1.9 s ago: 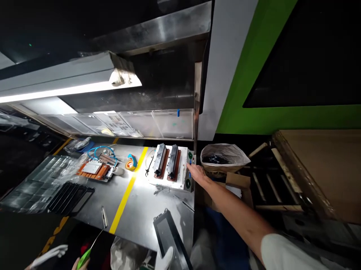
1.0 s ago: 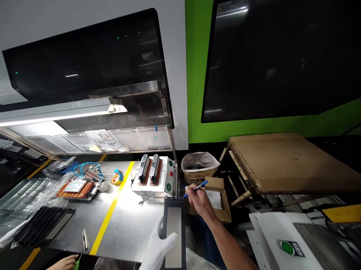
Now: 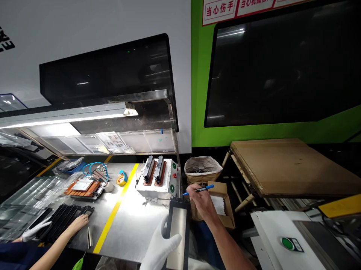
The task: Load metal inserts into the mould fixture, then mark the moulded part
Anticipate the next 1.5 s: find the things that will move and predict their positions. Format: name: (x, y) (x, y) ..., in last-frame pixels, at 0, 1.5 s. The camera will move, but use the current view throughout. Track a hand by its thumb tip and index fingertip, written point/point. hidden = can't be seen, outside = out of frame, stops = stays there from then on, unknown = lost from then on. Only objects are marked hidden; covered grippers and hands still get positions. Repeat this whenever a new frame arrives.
black rectangular moulded part: (178, 235) (154, 212)
blue marker pen: (199, 190) (199, 242)
left hand: (179, 234)/(173, 214) (153, 207)/(149, 203)
right hand: (189, 187)/(189, 196) (184, 240)/(178, 240)

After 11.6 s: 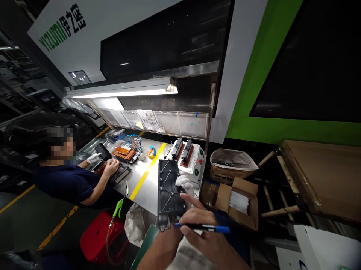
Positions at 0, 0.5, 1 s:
blue marker pen: (203, 227) (201, 228) (216, 193)
right hand: (182, 228)/(179, 228) (181, 230)/(177, 229) (215, 194)/(208, 183)

